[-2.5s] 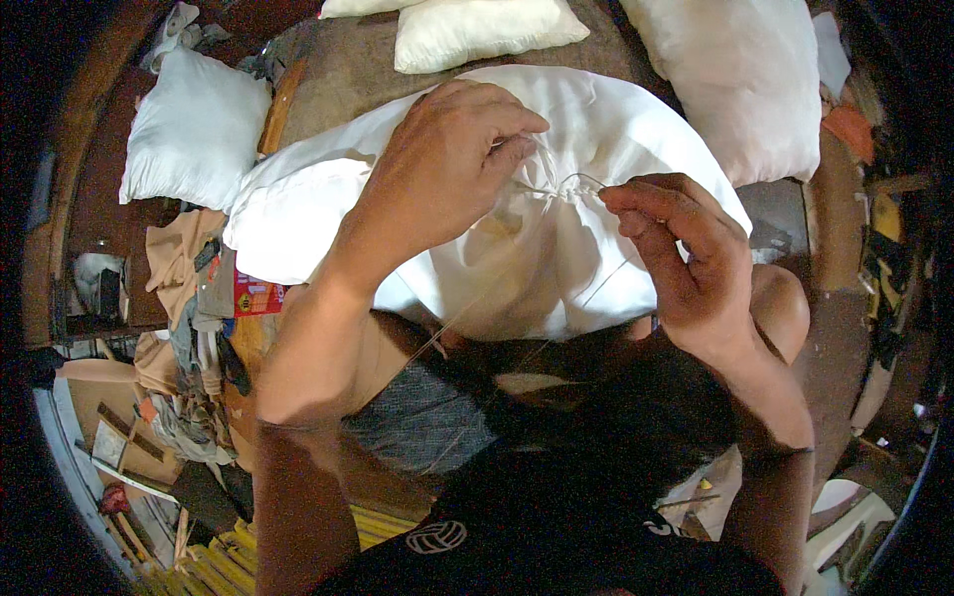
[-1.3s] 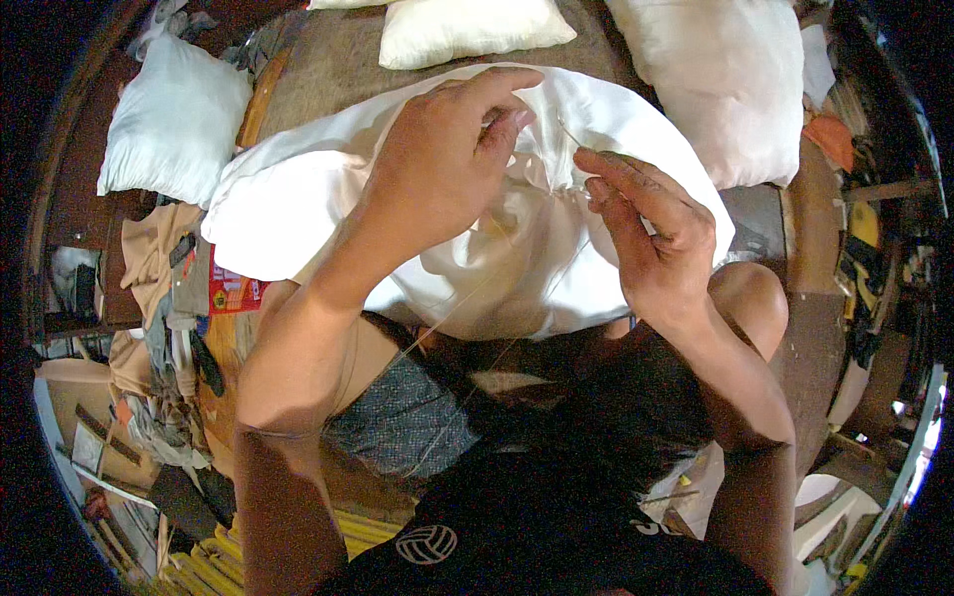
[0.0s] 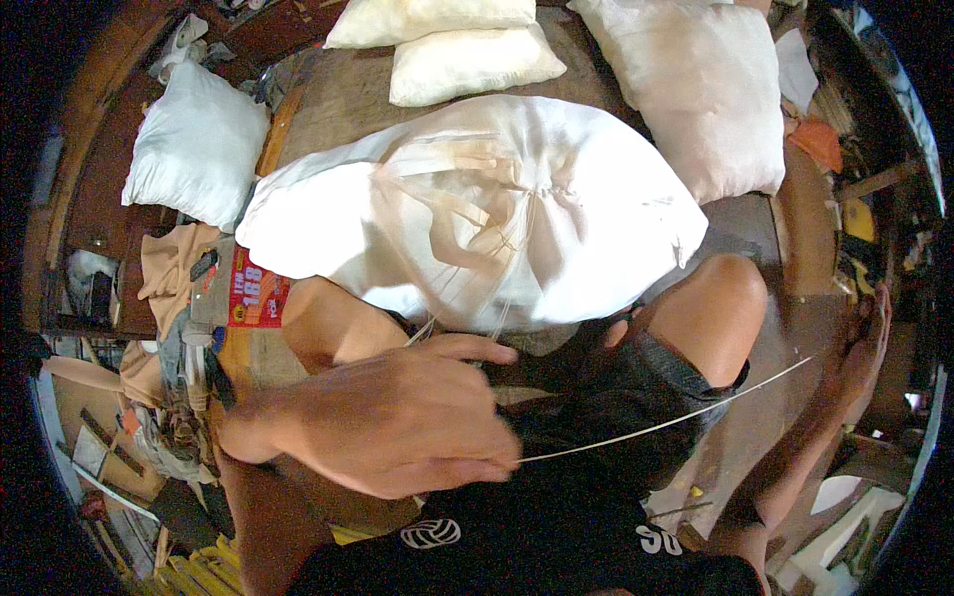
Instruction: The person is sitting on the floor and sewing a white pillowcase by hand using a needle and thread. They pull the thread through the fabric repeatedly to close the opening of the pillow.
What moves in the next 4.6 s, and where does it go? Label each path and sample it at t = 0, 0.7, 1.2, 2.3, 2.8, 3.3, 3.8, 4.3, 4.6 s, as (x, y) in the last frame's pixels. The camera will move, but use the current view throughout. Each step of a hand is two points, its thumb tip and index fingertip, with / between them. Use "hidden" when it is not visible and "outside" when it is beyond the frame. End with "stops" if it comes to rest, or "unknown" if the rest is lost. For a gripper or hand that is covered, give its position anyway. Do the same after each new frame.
large white pillow with open seam: (484, 213) (484, 213) (484, 213) (499, 221) (516, 197) (513, 207) (528, 199) (540, 199) (544, 213)
curved needle with thread: (529, 459) hidden hidden hidden hidden (580, 161) hidden hidden hidden
right hand: (872, 305)/(877, 283) (449, 400)/(432, 372) (843, 408)/(833, 408) (867, 306)/(862, 250) (656, 194)/(652, 166) (590, 208)/(581, 180) (631, 200)/(622, 183) (637, 202)/(630, 182) (638, 201)/(631, 182)

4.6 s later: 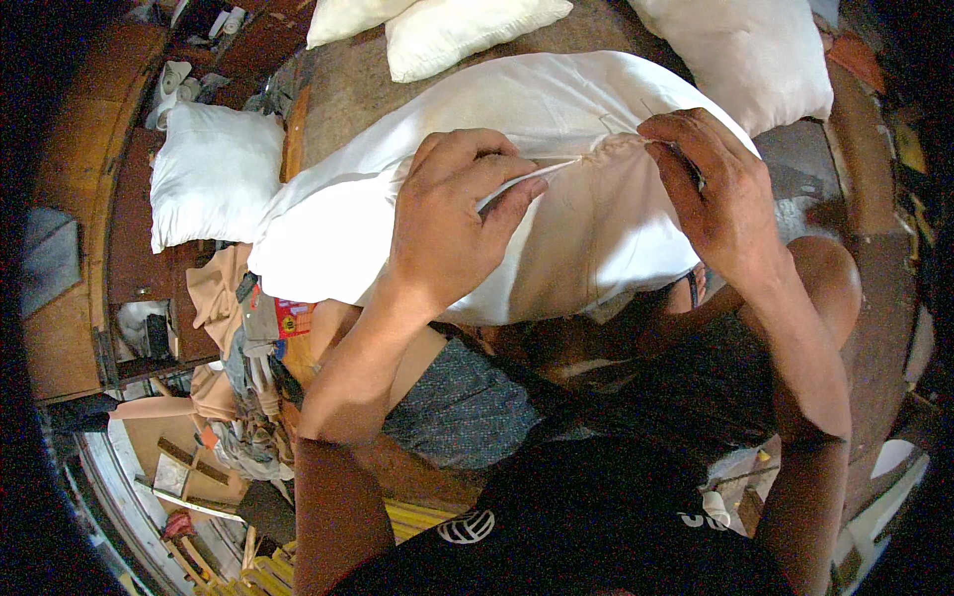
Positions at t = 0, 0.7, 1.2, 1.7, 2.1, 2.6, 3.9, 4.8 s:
curved needle with thread: hidden hidden (685, 125) (585, 126) (568, 141) (561, 144) (551, 151) (450, 210)
left hand: (528, 188)/(525, 171) (533, 171)/(531, 159) (506, 168)/(515, 152) (501, 171)/(514, 153) (517, 169)/(515, 161) (516, 170)/(512, 158) (516, 163)/(512, 148) (412, 231)/(407, 227)
right hand: (667, 153)/(652, 130) (664, 149)/(652, 128) (673, 136)/(648, 98) (599, 128)/(583, 123) (612, 131)/(593, 123) (606, 130)/(589, 129) (587, 126)/(570, 126) (619, 160)/(589, 137)

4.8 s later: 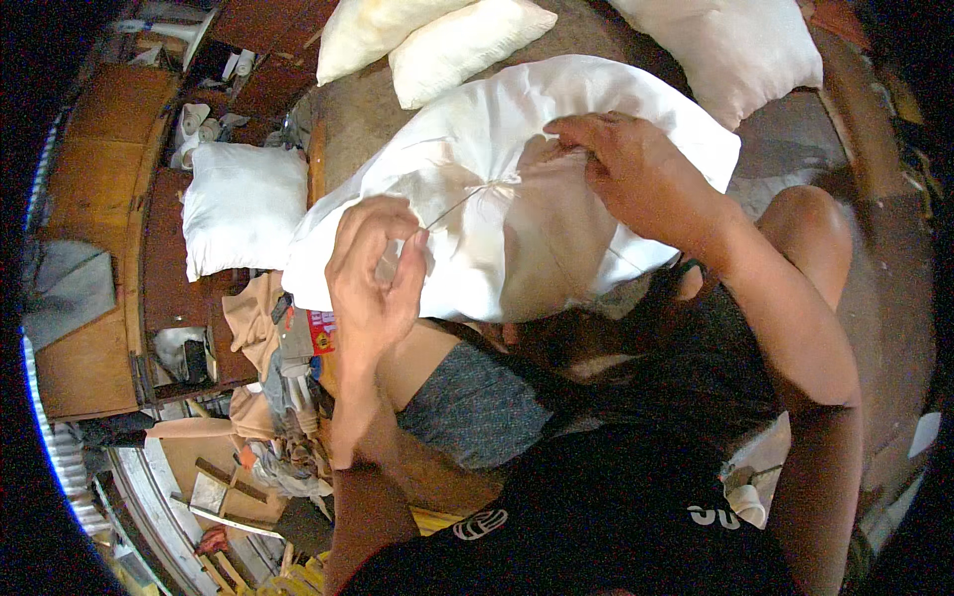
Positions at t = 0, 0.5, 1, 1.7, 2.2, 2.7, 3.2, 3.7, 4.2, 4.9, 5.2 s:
large white pillow with open seam: (514, 197) (507, 196) (506, 199) (496, 203) (504, 201) (495, 205) (490, 193) (505, 193) (509, 190) (501, 189) (497, 190)
curved needle with thread: (444, 215) (212, 339) (263, 347) (398, 360) (285, 427) (250, 437) (498, 314) (563, 146) (540, 153) (524, 134) (530, 136)
left hand: (414, 235)/(409, 231) (214, 366)/(216, 362) (273, 469)/(270, 471) (469, 385)/(464, 380) (286, 429)/(290, 430) (275, 426)/(281, 428) (474, 324)/(461, 320) (469, 184)/(466, 168) (490, 195)/(482, 186) (477, 185)/(478, 170) (479, 187)/(480, 172)
right hand: (592, 153)/(563, 137) (629, 136)/(609, 129) (626, 130)/(607, 125) (625, 133)/(611, 126) (633, 132)/(618, 126) (628, 150)/(604, 132) (545, 338)/(526, 294) (610, 111)/(579, 115) (574, 137)/(561, 136) (553, 134)/(539, 127) (569, 126)/(552, 116)

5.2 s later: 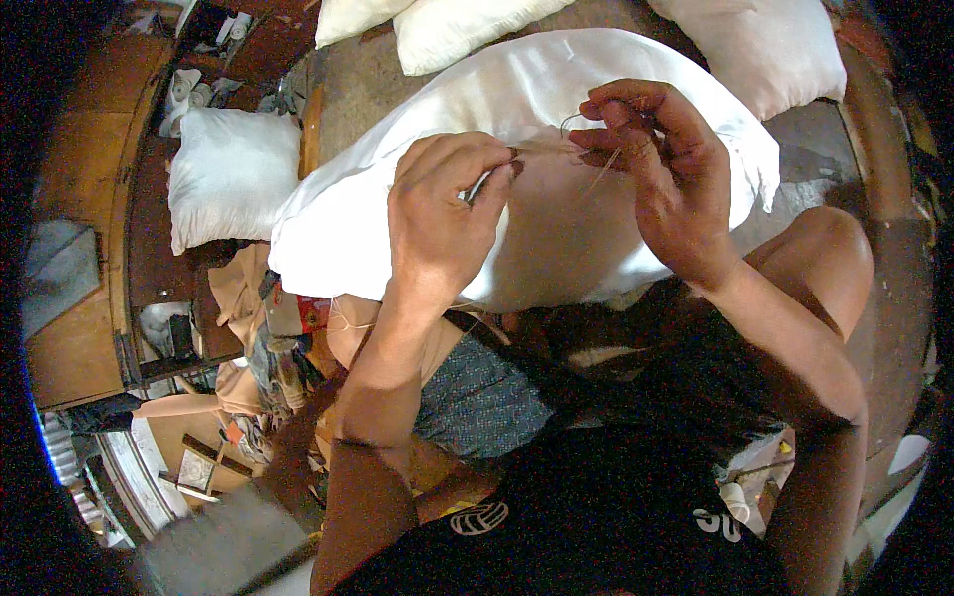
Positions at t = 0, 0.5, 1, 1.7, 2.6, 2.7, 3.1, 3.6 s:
curved needle with thread: (569, 119) (563, 125) (558, 131) (551, 129) (547, 130) (544, 132) (542, 141) (544, 148)
right hand: (616, 114)/(596, 100) (605, 119)/(586, 106) (596, 125)/(581, 109) (592, 123)/(574, 111) (592, 110)/(574, 109) (591, 113)/(573, 112) (585, 122)/(569, 118) (583, 121)/(567, 130)

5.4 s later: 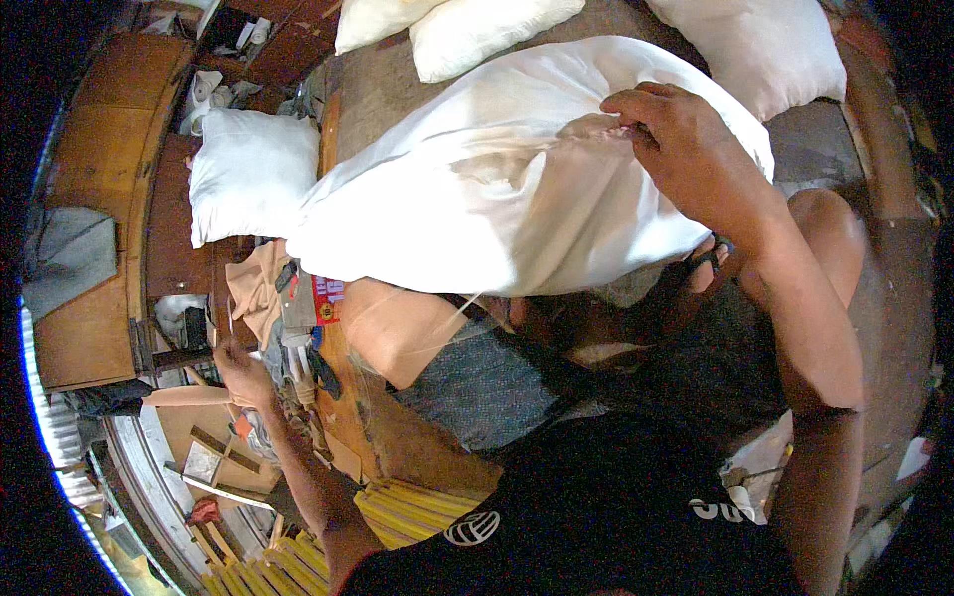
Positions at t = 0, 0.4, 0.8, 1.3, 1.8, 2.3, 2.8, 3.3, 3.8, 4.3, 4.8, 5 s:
large white pillow with open seam: (522, 176) (515, 176) (493, 188) (521, 182) (512, 185) (512, 185) (512, 185) (599, 179) (536, 176) stops
curved needle with thread: (230, 325) (262, 498) (259, 460) (259, 397) (278, 397) (511, 344) (556, 292) (695, 210) (694, 192) (776, 229) (609, 139) (555, 132)
left hand: (235, 345)/(229, 343) (263, 441)/(261, 442) (446, 342)/(440, 341) (271, 400)/(268, 401) (296, 391)/(294, 393) (506, 352)/(489, 344) (505, 267)/(520, 254) (594, 165)/(587, 135) (490, 126)/(491, 112) (454, 259)/(474, 235) (536, 198)/(523, 177) (504, 190)/(512, 177)
right hand: (642, 125)/(617, 106) (642, 119)/(623, 107) (640, 122)/(621, 105) (639, 130)/(622, 119) (656, 119)/(631, 89) (555, 359)/(525, 337) (621, 302)/(580, 281) (807, 247)/(761, 210) (808, 246)/(761, 192) (880, 276)/(830, 233) (698, 133)/(652, 120) (609, 124)/(576, 119)

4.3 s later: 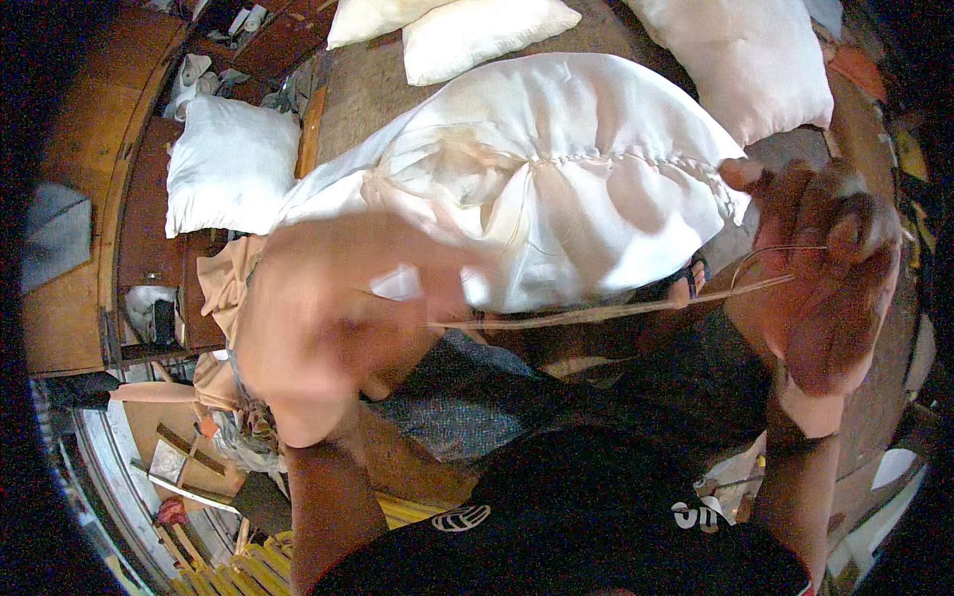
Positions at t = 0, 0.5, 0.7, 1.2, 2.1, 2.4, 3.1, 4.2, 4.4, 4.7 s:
large white pillow with open seam: (522, 182) (521, 186) (519, 185) (505, 184) (509, 185) (510, 186) (512, 187) (522, 187) (543, 182) (541, 187)
curved needle with thread: (768, 250) (600, 155) (544, 146) (535, 135) (529, 133) (526, 135) (517, 147) (602, 121) stops
left hand: (438, 272)/(459, 248) (517, 211)/(504, 190) (485, 202)/(493, 189) (481, 166)/(477, 138) (487, 159)/(490, 144) (483, 157)/(488, 144) (484, 155)/(485, 143) (492, 191)/(490, 166) (519, 188)/(521, 174) (522, 183)/(526, 172)
right hand: (866, 294)/(818, 254) (689, 154)/(644, 139) (600, 141)/(565, 134) (574, 141)/(554, 133) (572, 135)/(550, 128) (569, 134)/(548, 129) (551, 141)/(532, 146) (657, 121)/(634, 105) stops

